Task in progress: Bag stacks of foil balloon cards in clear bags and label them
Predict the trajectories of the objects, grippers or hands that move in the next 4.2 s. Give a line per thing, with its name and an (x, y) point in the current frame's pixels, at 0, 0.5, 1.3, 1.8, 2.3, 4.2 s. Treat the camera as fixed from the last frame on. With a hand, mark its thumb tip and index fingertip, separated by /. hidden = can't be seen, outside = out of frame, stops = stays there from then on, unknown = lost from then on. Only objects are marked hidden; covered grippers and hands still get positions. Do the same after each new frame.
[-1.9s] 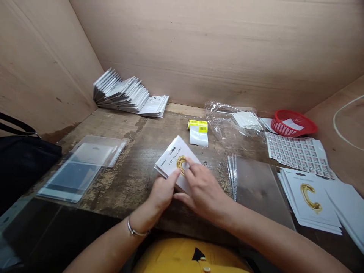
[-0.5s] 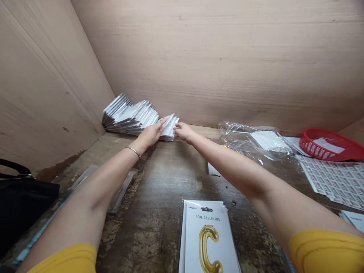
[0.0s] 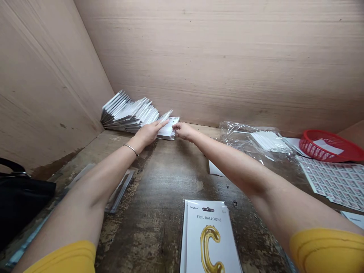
thick stack of foil balloon cards: (167, 126) (170, 126) (171, 126) (171, 125) (171, 124) (139, 246)
left hand: (158, 130)/(168, 123) (162, 132)/(169, 125) (167, 138)/(171, 130) (161, 131)/(172, 117) (162, 125)/(165, 114) (159, 199)/(157, 177)
right hand: (175, 133)/(171, 130) (175, 134)/(172, 131) (173, 131)/(174, 129) (168, 128)/(169, 129) (175, 121)/(176, 122) unknown

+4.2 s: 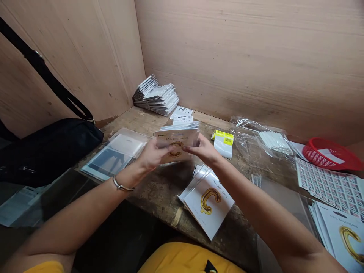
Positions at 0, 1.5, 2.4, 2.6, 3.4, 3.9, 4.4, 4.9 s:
thick stack of foil balloon cards: (177, 142) (259, 207) (236, 206) (231, 180) (230, 199) (232, 195) (249, 231) outside
left hand: (178, 146)/(175, 138) (235, 210)/(232, 187) (232, 215)/(226, 201) unknown

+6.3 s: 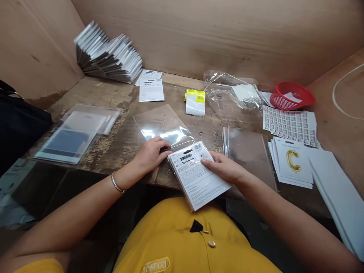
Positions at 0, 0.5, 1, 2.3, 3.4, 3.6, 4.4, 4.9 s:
thick stack of foil balloon cards: (198, 175) (198, 176) (193, 170) (189, 169) (190, 164) (192, 163) (191, 170) (188, 168)
clear plastic bag: (163, 129) (164, 129) (164, 126) (159, 120) (182, 73) (178, 68) (178, 84) (181, 71)
left hand: (171, 151)/(171, 148) (164, 146)/(169, 147) (164, 146)/(178, 138) (161, 149)/(178, 142) (158, 129)/(152, 115) (157, 139)/(150, 120) (153, 146)/(153, 141) (152, 148)/(146, 141)
right hand: (199, 161)/(198, 159) (198, 161)/(196, 161) (195, 157)/(190, 138) (189, 154)/(180, 141) (199, 151)/(200, 127) (202, 150)/(204, 125) (201, 153)/(199, 132) (199, 159)/(204, 131)

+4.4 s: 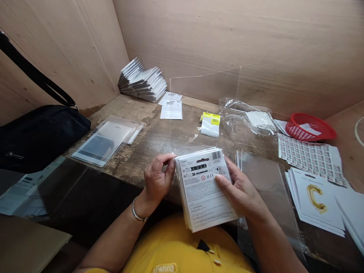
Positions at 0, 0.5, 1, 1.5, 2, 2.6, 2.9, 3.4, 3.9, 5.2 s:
thick stack of foil balloon cards: (206, 190) (204, 187) (201, 192) (203, 192) (201, 194) (201, 199) (202, 199) (201, 198) (198, 198) (197, 202)
clear plastic bag: (204, 114) (208, 105) (208, 114) (200, 122) (196, 126) (194, 135) (195, 136) (192, 138) (192, 134) (194, 149)
left hand: (173, 161)/(174, 157) (172, 163)/(168, 156) (172, 167)/(170, 167) (175, 170)/(176, 176) (180, 171)/(178, 161) (177, 173)/(179, 167) (177, 171)/(180, 168) (174, 171)/(174, 170) (172, 181)/(171, 176) (188, 196)/(186, 180)
right hand: (218, 174)/(215, 153) (215, 180)/(221, 154) (214, 184)/(218, 160) (216, 182)/(219, 157) (213, 185)/(214, 162) (212, 188)/(213, 167) (212, 188)/(214, 166) (209, 185)/(209, 166) (210, 191)/(213, 169) (210, 196)/(212, 174)

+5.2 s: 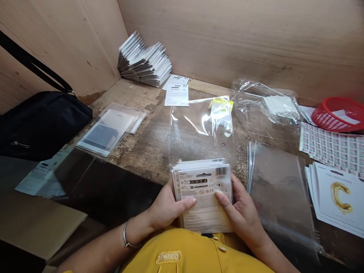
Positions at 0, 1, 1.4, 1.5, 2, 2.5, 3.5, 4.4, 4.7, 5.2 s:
thick stack of foil balloon cards: (203, 196) (203, 196) (202, 197) (202, 197) (203, 197) (204, 197) (205, 198) (206, 202) (208, 151) (203, 149)
clear plastic bag: (201, 140) (204, 136) (205, 134) (204, 134) (204, 136) (199, 141) (201, 163) (204, 190) (206, 148) (201, 150)
left hand: (193, 192)/(191, 173) (173, 175)/(174, 174) (169, 169)/(172, 161) (171, 169)/(176, 161) (178, 170)/(178, 161) (174, 182)/(171, 178) (202, 197)/(199, 180) (194, 216)/(197, 195) (204, 155)/(198, 154) (206, 205)/(213, 188)
right hand: (217, 191)/(221, 168) (219, 191)/(221, 168) (218, 192)/(219, 170) (218, 192)/(219, 170) (218, 193)/(217, 174) (218, 190)/(216, 173) (222, 196)/(216, 176) (231, 231)/(213, 205) (222, 159)/(222, 164) (215, 169)/(214, 156)

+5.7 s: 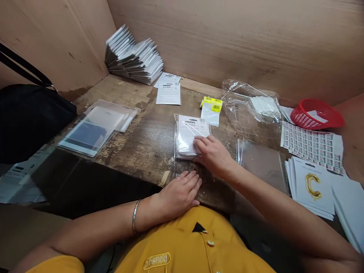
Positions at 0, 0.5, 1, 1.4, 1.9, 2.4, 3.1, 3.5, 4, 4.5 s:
thick stack of foil balloon cards: (192, 137) (188, 133) (189, 135) (190, 138) (189, 136) (190, 137) (185, 134) stops
left hand: (200, 204)/(202, 181) (206, 204)/(201, 171) (203, 190)/(195, 164) (186, 172)/(187, 171) (188, 130)/(177, 116) (201, 199)/(200, 176) (206, 195)/(202, 175) (176, 162)/(181, 160) (169, 166)/(176, 168) (166, 169)/(179, 166)
right hand: (195, 157)/(192, 148) (193, 146)/(191, 146) (187, 149)/(187, 151) (196, 160)/(201, 130) (197, 134)/(202, 123) (197, 155)/(190, 148) (187, 151)/(185, 145) (200, 173)/(193, 164) (193, 167)/(187, 162) (184, 175)/(180, 175)

